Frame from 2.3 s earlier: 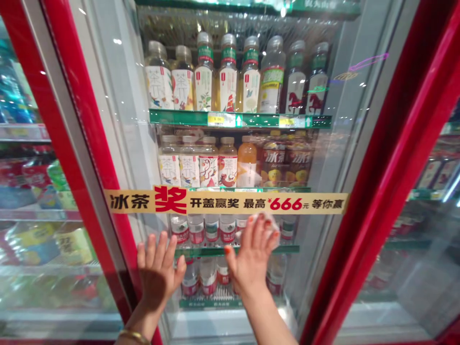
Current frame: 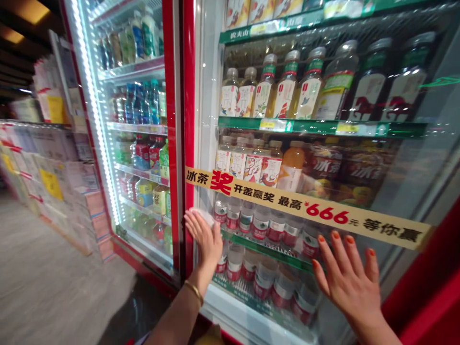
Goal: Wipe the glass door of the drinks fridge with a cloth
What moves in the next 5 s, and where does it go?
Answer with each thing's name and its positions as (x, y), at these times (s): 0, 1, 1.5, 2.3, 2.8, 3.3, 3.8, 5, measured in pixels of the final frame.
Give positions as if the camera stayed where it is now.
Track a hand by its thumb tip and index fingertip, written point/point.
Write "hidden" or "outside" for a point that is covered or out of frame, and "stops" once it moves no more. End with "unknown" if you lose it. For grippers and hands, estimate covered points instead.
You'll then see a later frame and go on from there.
white cloth: (201, 220) (219, 244) (227, 256) (226, 202) (225, 192) (199, 226) hidden (279, 260)

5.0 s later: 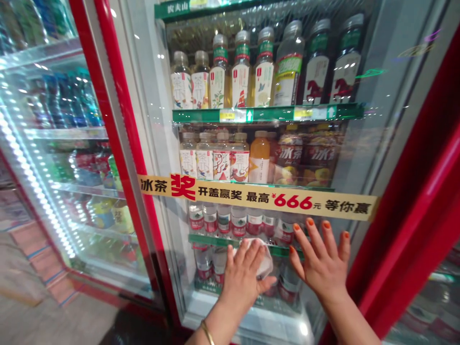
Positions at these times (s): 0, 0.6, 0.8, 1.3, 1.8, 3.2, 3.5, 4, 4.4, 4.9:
white cloth: (257, 259) (220, 251) (196, 211) (248, 229) (280, 231) (281, 147) (275, 155) (200, 148) (161, 132) (196, 126)
left hand: (265, 268)/(254, 239) (239, 257)/(228, 233) (222, 224)/(192, 206) (242, 261)/(238, 235) (212, 215)/(206, 196) (198, 166)/(187, 135) (198, 166)/(186, 135) (199, 168)/(165, 136) (196, 175)/(153, 148) (199, 171)/(185, 141)
right hand: (288, 246)/(295, 228) (288, 245)/(295, 229) (288, 245)/(296, 229) (241, 279)/(254, 239) (251, 240)/(281, 221) (264, 187)/(261, 143) (263, 191)/(264, 142) (211, 166)/(190, 134) (166, 139)/(152, 122) (201, 151)/(185, 126)

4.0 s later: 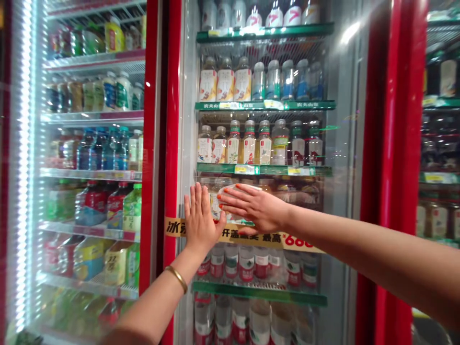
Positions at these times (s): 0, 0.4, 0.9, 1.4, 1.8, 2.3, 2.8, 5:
white cloth: (230, 196) (199, 182) (228, 180) (273, 257) (256, 310) (249, 315) (255, 341) outside
left hand: (223, 209)/(205, 187) (223, 216)/(200, 197) (223, 213)/(219, 191) stops
right hand: (238, 210)/(223, 185) (204, 188)/(192, 174) (231, 198)/(219, 179) (268, 274)/(266, 245) (256, 326)/(253, 293) (241, 338)/(248, 303) outside/(244, 328) outside

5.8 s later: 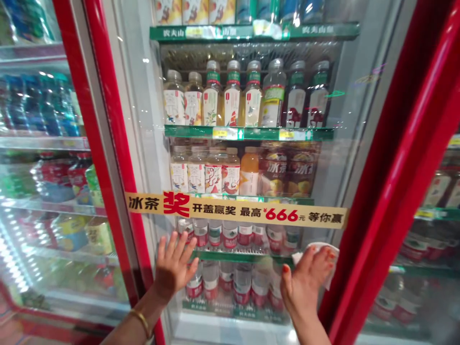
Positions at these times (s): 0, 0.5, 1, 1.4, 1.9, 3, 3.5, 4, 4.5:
white cloth: (318, 264) (273, 273) (297, 277) (260, 279) (247, 304) (278, 287) (249, 279) (250, 234) (227, 216)
left hand: (196, 255)/(194, 241) (194, 255)/(194, 242) (194, 255)/(194, 242) (196, 257)/(195, 241) (196, 264)/(194, 253) (188, 289)/(182, 278) stops
right hand: (279, 267)/(305, 251) (249, 281)/(261, 261) (270, 281)/(288, 265) (249, 291)/(254, 272) (232, 319)/(235, 294) (253, 286)/(266, 269) (229, 292)/(230, 270) (219, 250)/(226, 228) (195, 242)/(200, 216)

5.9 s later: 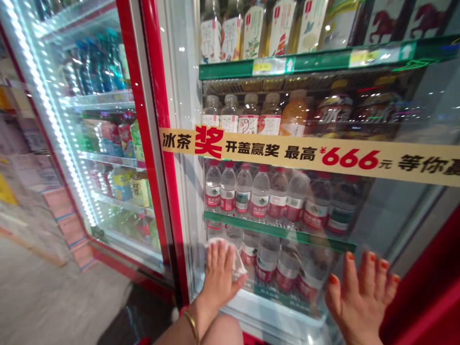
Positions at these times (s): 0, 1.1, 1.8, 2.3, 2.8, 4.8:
white cloth: (226, 258) (237, 247) (263, 228) (292, 252) (291, 263) (226, 277)
left hand: (236, 270)/(225, 249) (258, 274)/(248, 238) (278, 268)/(281, 233) (287, 290)/(302, 253) (288, 299)/(303, 264) (244, 297)/(233, 262)
right hand: (327, 277)/(348, 260) (320, 281)/(340, 267) (313, 275)/(340, 265) (312, 273)/(338, 265) (324, 279)/(342, 266) unknown

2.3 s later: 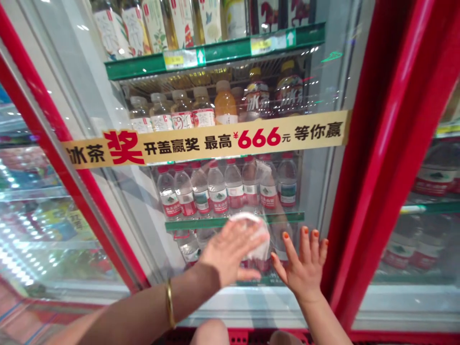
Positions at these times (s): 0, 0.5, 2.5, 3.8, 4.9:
white cloth: (250, 236) (250, 247) (199, 282) (221, 261) (232, 216)
left hand: (251, 273)/(256, 234) (251, 281)/(257, 244) (221, 294)/(203, 265) (242, 272)/(222, 247) (262, 260)/(242, 208)

